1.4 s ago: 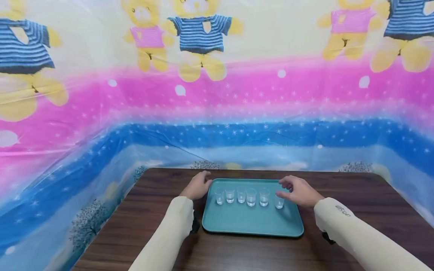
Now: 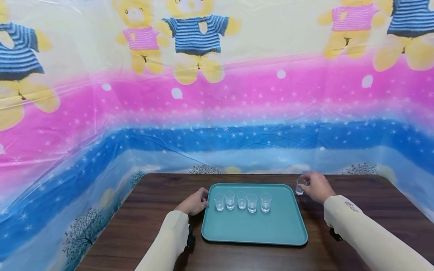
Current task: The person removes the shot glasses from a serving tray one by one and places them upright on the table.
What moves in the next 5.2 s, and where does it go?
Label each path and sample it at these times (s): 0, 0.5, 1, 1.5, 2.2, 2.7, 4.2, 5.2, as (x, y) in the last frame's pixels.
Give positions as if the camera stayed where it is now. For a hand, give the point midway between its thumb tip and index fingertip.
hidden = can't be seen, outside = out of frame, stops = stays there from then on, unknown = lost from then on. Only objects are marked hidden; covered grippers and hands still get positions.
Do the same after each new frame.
clear shot glass: (266, 204) (266, 204) (266, 204) (266, 204) (266, 202) (288, 193) hidden (304, 195)
right hand: (291, 179) (290, 179) (272, 183) (259, 194) (259, 193) (280, 187) (280, 184) (246, 196)

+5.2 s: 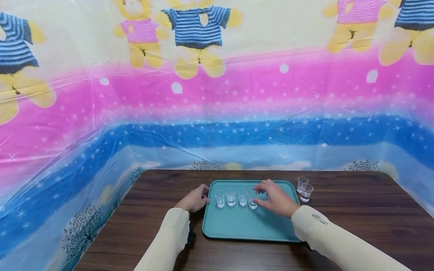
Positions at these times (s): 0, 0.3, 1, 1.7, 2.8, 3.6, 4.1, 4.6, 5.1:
clear shot glass: (253, 200) (257, 200) (287, 191) (310, 200) stops
clear shot glass: (243, 199) (243, 199) (243, 199) (243, 199) (243, 199) (243, 199) (243, 199) (245, 199) (264, 196)
right hand: (247, 193) (251, 192) (279, 185) (303, 192) (294, 187) (254, 191) (238, 191) (237, 191) (257, 189)

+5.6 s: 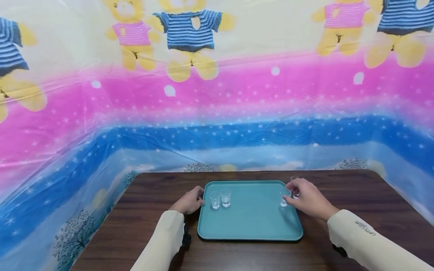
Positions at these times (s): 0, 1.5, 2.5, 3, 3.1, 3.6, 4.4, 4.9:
clear shot glass: (285, 199) (308, 209) stops
clear shot glass: (226, 199) (226, 199) (226, 199) (226, 199) (226, 199) (227, 199) (254, 200) (274, 204)
right hand: (277, 191) (296, 195) (242, 188) (224, 191) (221, 192) (220, 192) (245, 192) (266, 196)

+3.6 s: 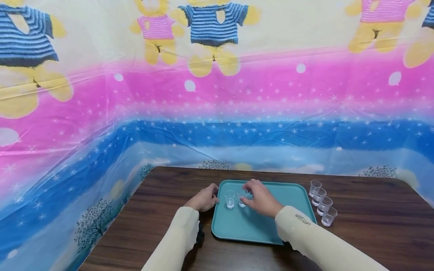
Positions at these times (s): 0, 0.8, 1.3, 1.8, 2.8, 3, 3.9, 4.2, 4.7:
clear shot glass: (243, 199) (272, 202) (295, 208) (320, 217) (340, 229) (340, 229) (336, 227) stops
right hand: (236, 191) (262, 193) (285, 199) (308, 208) (325, 216) (323, 212) (277, 195) (262, 195) (235, 192)

